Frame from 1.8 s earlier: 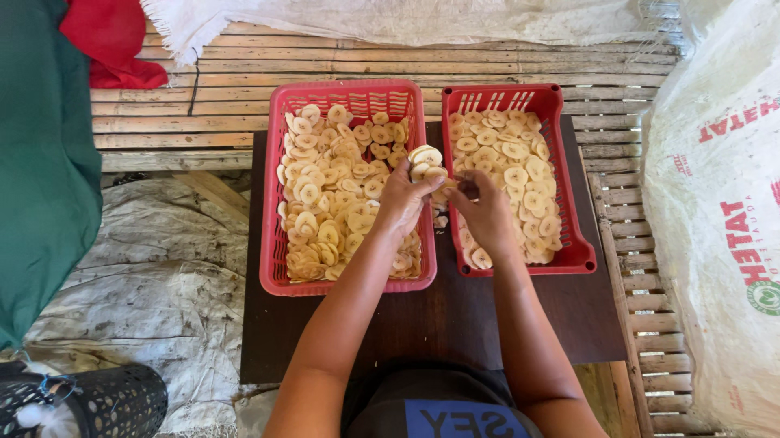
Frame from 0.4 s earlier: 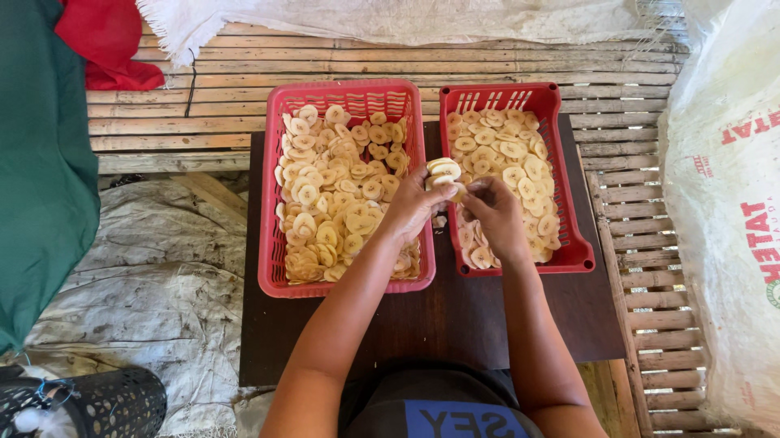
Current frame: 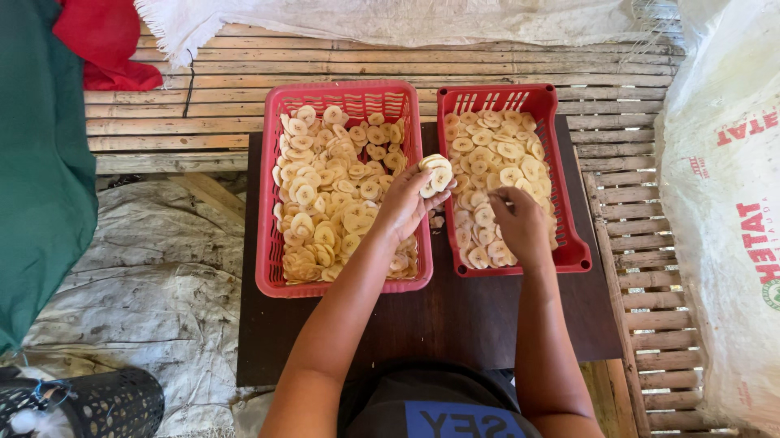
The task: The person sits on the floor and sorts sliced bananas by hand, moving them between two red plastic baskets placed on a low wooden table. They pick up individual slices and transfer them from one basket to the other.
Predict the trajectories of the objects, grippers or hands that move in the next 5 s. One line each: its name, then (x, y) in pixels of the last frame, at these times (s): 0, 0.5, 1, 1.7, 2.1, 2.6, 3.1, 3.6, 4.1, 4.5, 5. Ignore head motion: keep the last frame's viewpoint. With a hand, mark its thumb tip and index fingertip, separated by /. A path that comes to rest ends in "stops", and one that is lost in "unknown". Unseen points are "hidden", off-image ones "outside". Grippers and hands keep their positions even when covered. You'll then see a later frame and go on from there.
handful of banana slices: (435, 174) (441, 179) (443, 182) (433, 179) (427, 175) (432, 170) (435, 184) (446, 182) (448, 199) (440, 194) (441, 192)
banana slice: hidden hidden hidden hidden hidden hidden (453, 182) (528, 192) hidden hidden hidden
left hand: (428, 169)/(442, 162) (439, 175)/(450, 170) (435, 173)/(451, 167) (420, 163)/(432, 162) (416, 162)/(429, 158) (423, 163)/(433, 157) (422, 173)/(436, 169) (442, 175)/(442, 175) (456, 184)/(462, 188) (440, 175)/(449, 168) (433, 180)/(445, 163)
right hand: (492, 197)/(495, 189) (483, 188)/(487, 180) (483, 196)/(488, 180) (445, 186)/(450, 183) (523, 207)/(539, 194) (428, 194)/(435, 189) (461, 183)/(461, 179) (539, 192)/(542, 190) (477, 195)/(480, 189) (475, 200)/(475, 196) (454, 189)/(451, 192)

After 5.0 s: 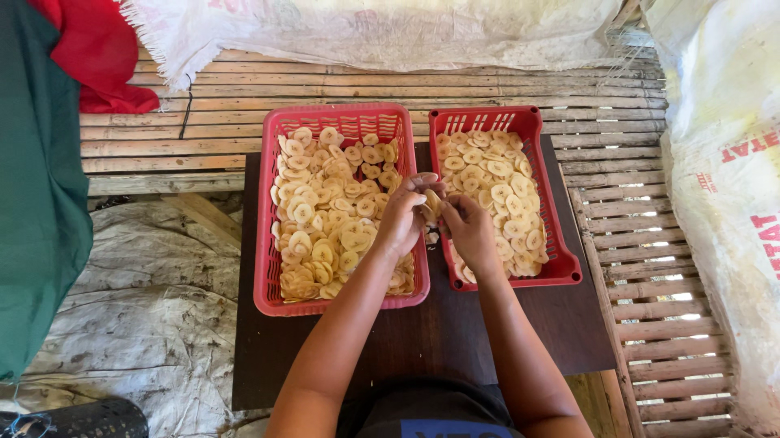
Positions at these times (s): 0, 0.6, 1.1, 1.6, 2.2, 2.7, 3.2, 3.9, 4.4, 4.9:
handful of banana slices: (430, 207) (430, 205) (436, 201) (435, 206) (431, 209) (441, 206) (448, 200) (472, 231) (470, 226) hidden
left hand: (423, 195)/(434, 179) (430, 188)/(444, 193) (427, 181)/(455, 191) (427, 183)/(447, 199) (428, 183)/(445, 201) (438, 188)/(456, 199) (446, 199)/(451, 196) (467, 238)/(474, 209) (466, 236)/(472, 211) (413, 203)/(416, 192)
right hand: (443, 204)/(440, 207) (481, 203)/(473, 206) (462, 211)/(469, 194) (450, 204)/(451, 191) (498, 212)/(503, 205) (450, 205)/(452, 196) (501, 233)/(506, 239) (478, 235)/(481, 228) (481, 235)/(482, 224) (496, 239)/(498, 238)

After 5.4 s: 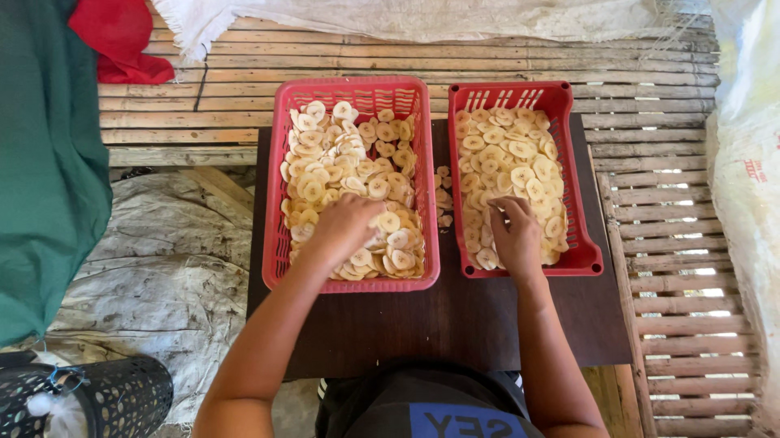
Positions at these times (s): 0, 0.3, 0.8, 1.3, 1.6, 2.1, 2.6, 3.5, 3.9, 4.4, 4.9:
handful of banana slices: (370, 221) (369, 215) (348, 177) (458, 170) (454, 175) (457, 179) (456, 179) (455, 177) (454, 177) (456, 181) (448, 172)
banana slice: hidden hidden hidden hidden hidden (497, 181) (522, 174) hidden hidden hidden hidden
left hand: (379, 232)/(383, 204) (378, 220)/(378, 202) (336, 160)/(357, 151) (443, 159)/(459, 146) (440, 164)/(458, 154) (446, 170)/(462, 160) (448, 174)/(462, 157) (456, 175)/(460, 160) (455, 177)/(459, 162) (455, 177)/(465, 162) (445, 170)/(453, 161)
right hand: (492, 209)/(491, 201) (492, 209)/(490, 202) (489, 209)/(489, 201) (451, 189)/(472, 167) (460, 192)/(476, 173) (504, 185)/(510, 175) (517, 198)/(525, 183) (466, 192)/(477, 186) (482, 186)/(482, 182) (507, 218)/(516, 211) (450, 204)/(455, 181)

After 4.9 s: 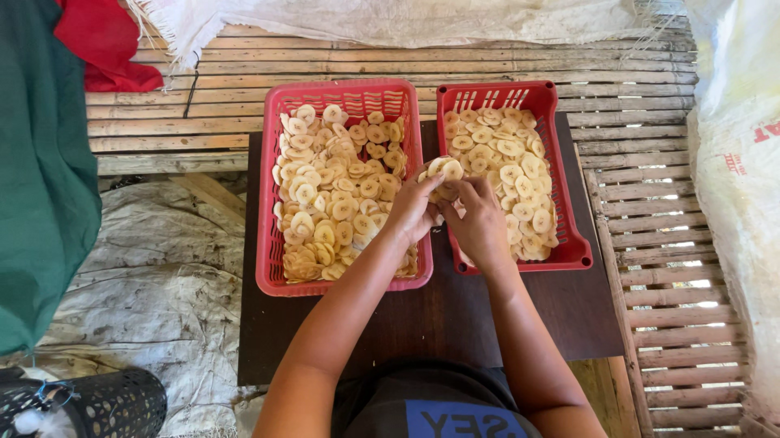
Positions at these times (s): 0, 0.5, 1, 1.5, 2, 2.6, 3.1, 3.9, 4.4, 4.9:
handful of banana slices: (441, 174) (440, 176) (443, 178) (446, 179) (458, 189) (455, 188) (455, 188) (460, 192) (455, 186) (446, 174)
left hand: (438, 173)/(447, 163) (441, 174)/(446, 165) (445, 176)/(449, 163) (448, 177)/(450, 164) (458, 197)/(465, 177) (452, 181)/(458, 175) (453, 182)/(460, 172) (463, 197)/(461, 176) (453, 182)/(459, 171) (449, 179)/(450, 166)
right hand: (444, 205)/(448, 183) (451, 204)/(450, 193) (467, 206)/(465, 197) (468, 225)/(468, 215) (465, 197)/(476, 173) (468, 193)/(475, 173) (492, 194)/(495, 193) (485, 189)/(488, 186) (479, 215)/(480, 213) (477, 196)/(479, 197)

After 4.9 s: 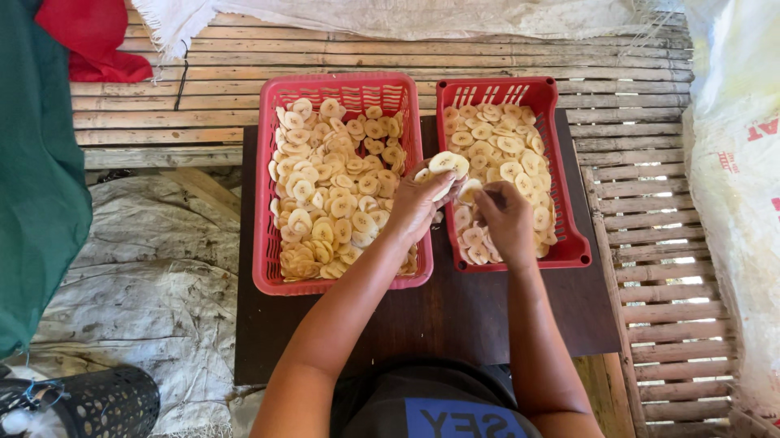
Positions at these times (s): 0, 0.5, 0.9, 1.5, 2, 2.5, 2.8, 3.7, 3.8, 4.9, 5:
handful of banana slices: (445, 170) (459, 183) (462, 203) (460, 185) (434, 182) (452, 204) (452, 207) (438, 181) (441, 185) (430, 178) (430, 173)
left hand: (449, 175)/(449, 162) (461, 187)/(464, 174) (472, 217)/(475, 201) (461, 189)/(461, 183) (429, 160)/(453, 160) (450, 180)/(467, 194) (452, 179)/(462, 182) (447, 175)/(454, 174) (450, 177)/(454, 177) (431, 166)/(440, 165) (429, 162)/(442, 168)
right hand: (477, 193)/(478, 194) (489, 205)/(491, 205) (474, 202)/(479, 190) (513, 202)/(518, 190) (521, 211)/(529, 197) (470, 193)/(471, 182) (456, 203)/(460, 188) (482, 161)/(478, 150) (460, 183)/(462, 174) (525, 115)/(524, 109) (522, 118)/(525, 107)

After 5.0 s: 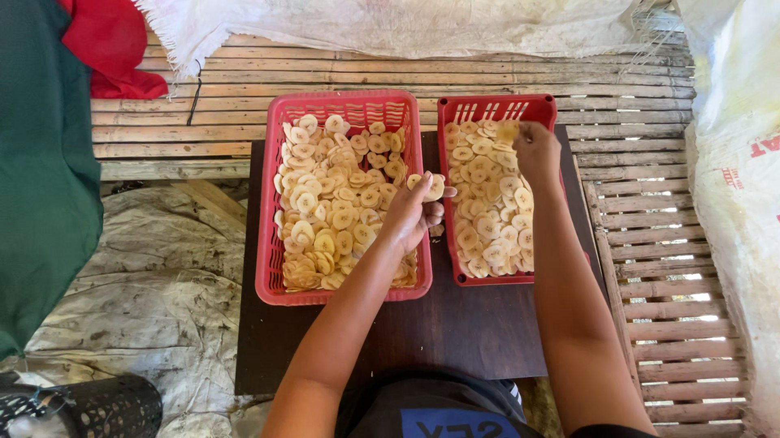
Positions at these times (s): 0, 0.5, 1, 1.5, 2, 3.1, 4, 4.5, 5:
handful of banana slices: (428, 186) (432, 189) (427, 188) (428, 187) (425, 184) (449, 196) (439, 185) (447, 191) hidden
banana slice: hidden hidden hidden hidden hidden hidden (450, 192) (507, 186) hidden
left hand: (427, 176)/(440, 181) (429, 180)/(449, 185) (440, 189)/(448, 185) (442, 189)/(449, 185) (440, 186)/(447, 181) (436, 180)/(451, 177) (436, 184)/(440, 180) (443, 191)/(446, 186) (416, 169)/(439, 169)
right hand: (518, 133)/(522, 123) (448, 188)/(450, 173) (507, 157)/(510, 153) (489, 127)/(492, 120) (486, 130)/(487, 129) (459, 197)/(456, 198) (458, 193)/(458, 192) (518, 192)/(520, 183) (493, 201)/(500, 193)

